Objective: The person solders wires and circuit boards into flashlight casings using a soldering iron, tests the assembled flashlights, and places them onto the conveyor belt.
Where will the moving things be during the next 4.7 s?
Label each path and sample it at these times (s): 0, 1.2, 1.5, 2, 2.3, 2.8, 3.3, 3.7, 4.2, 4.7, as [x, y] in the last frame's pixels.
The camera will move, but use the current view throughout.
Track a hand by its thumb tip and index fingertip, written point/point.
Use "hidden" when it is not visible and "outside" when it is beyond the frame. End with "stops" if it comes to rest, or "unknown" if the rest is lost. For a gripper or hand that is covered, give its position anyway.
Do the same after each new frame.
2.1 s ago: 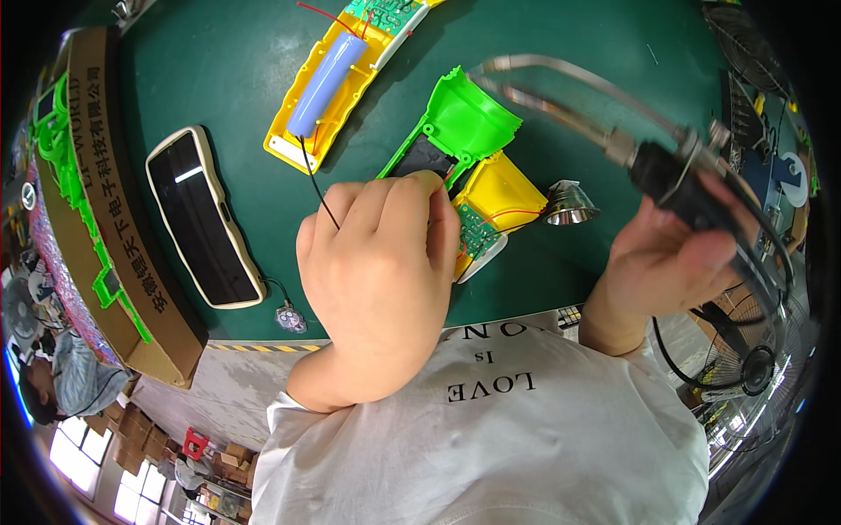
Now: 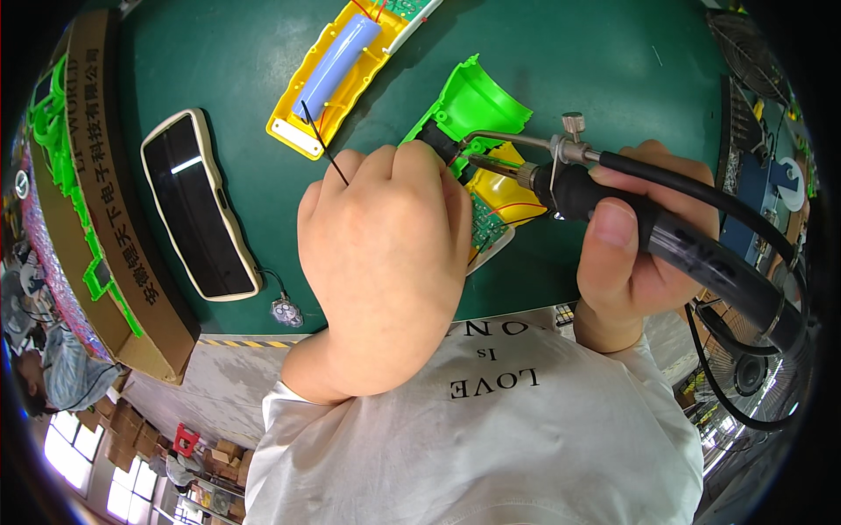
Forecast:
soldering iron with solder feed tube: [585, 197] [630, 198] [639, 197] [657, 176] [659, 168] [721, 174] [737, 172] [719, 251] [697, 238] [702, 249]
green flashlight casing half: [444, 134] [445, 133] [445, 134] [439, 139] [444, 142] [403, 162] [462, 224] [466, 252] hidden hidden
yellow flashlight casing half with battery and circuit board: [484, 223] [484, 223] [484, 223] [484, 223] [484, 223] [484, 223] [519, 167] [529, 212] hidden hidden
left hand: [436, 183]/[424, 191] [439, 184]/[422, 192] [439, 186]/[422, 189] [395, 173]/[376, 147] [397, 193]/[379, 176] [376, 209]/[359, 179] [448, 271]/[434, 204] [452, 313]/[441, 226] unknown
right hand: [592, 222]/[602, 171] [663, 234]/[654, 169] [674, 222]/[660, 164] [689, 181]/[679, 151] [678, 160]/[683, 150] [761, 182]/[734, 163] [771, 192]/[748, 164] [746, 274]/[727, 242] [708, 252]/[694, 227] [718, 269]/[702, 239]

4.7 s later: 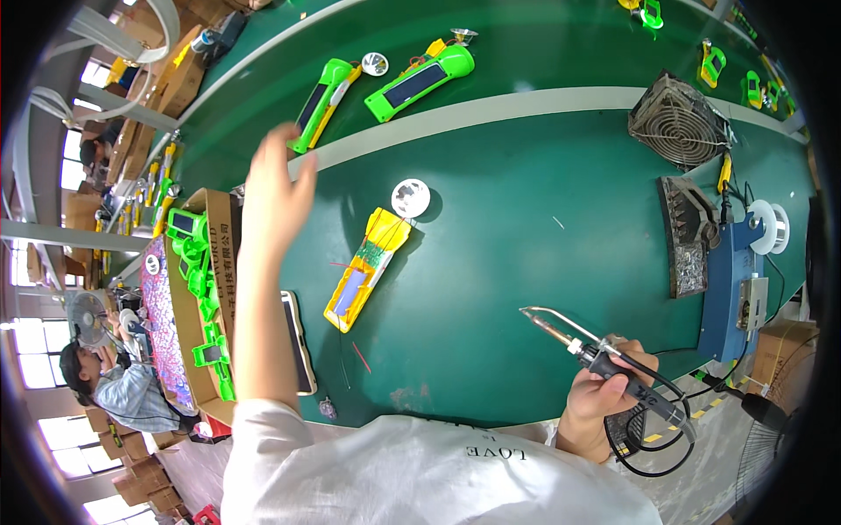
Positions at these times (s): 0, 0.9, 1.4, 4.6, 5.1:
soldering iron with solder feed tube: [606, 365] [582, 360] [546, 344] [496, 371] [493, 373]
yellow flashlight casing half with battery and circuit board: [367, 266] [442, 360] [436, 367] [444, 364] [443, 364]
left hand: [312, 157]/[296, 130] [420, 382]/[414, 350] [429, 366]/[422, 360] [423, 360]/[420, 356] [422, 360]/[420, 356]
right hand: [615, 378]/[617, 354] [601, 403]/[612, 336] [563, 350]/[557, 322] [493, 380]/[517, 346] [490, 382]/[515, 350]

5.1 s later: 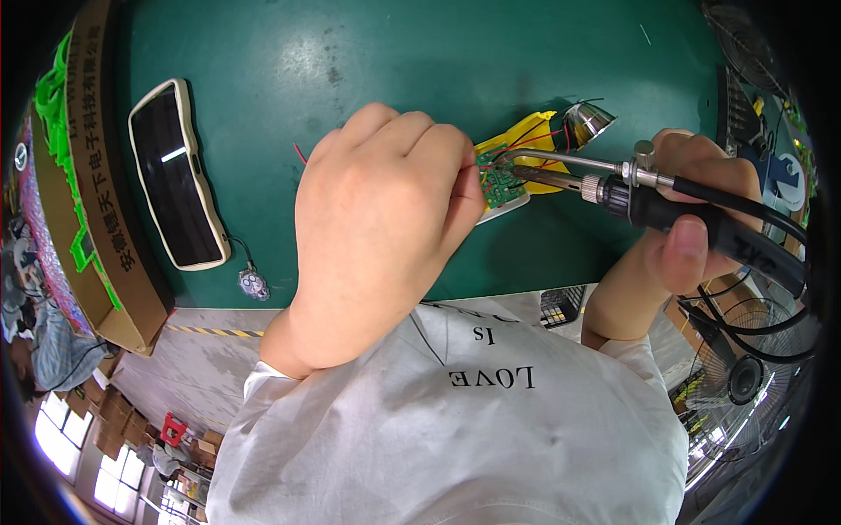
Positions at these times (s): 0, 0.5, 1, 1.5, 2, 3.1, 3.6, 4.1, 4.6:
soldering iron with solder feed tube: [650, 207] [648, 209] [668, 211] [696, 222] [696, 239] [657, 267] [646, 258] stops
yellow flashlight casing half with battery and circuit board: [486, 181] [488, 180] [483, 182] [475, 189] [477, 180] [488, 163] [494, 160] stops
left hand: [445, 172]/[448, 162] [443, 170]/[446, 161] [448, 171]/[447, 168] [444, 318]/[450, 292] [463, 213]/[465, 203] [473, 187]/[478, 184] [462, 189]/[473, 185] stops
right hand: [679, 226]/[679, 177] [676, 228]/[680, 180] [704, 239]/[695, 182] [725, 237]/[712, 182] [731, 262]/[717, 208] [674, 280]/[682, 242] [658, 274]/[665, 234] stops

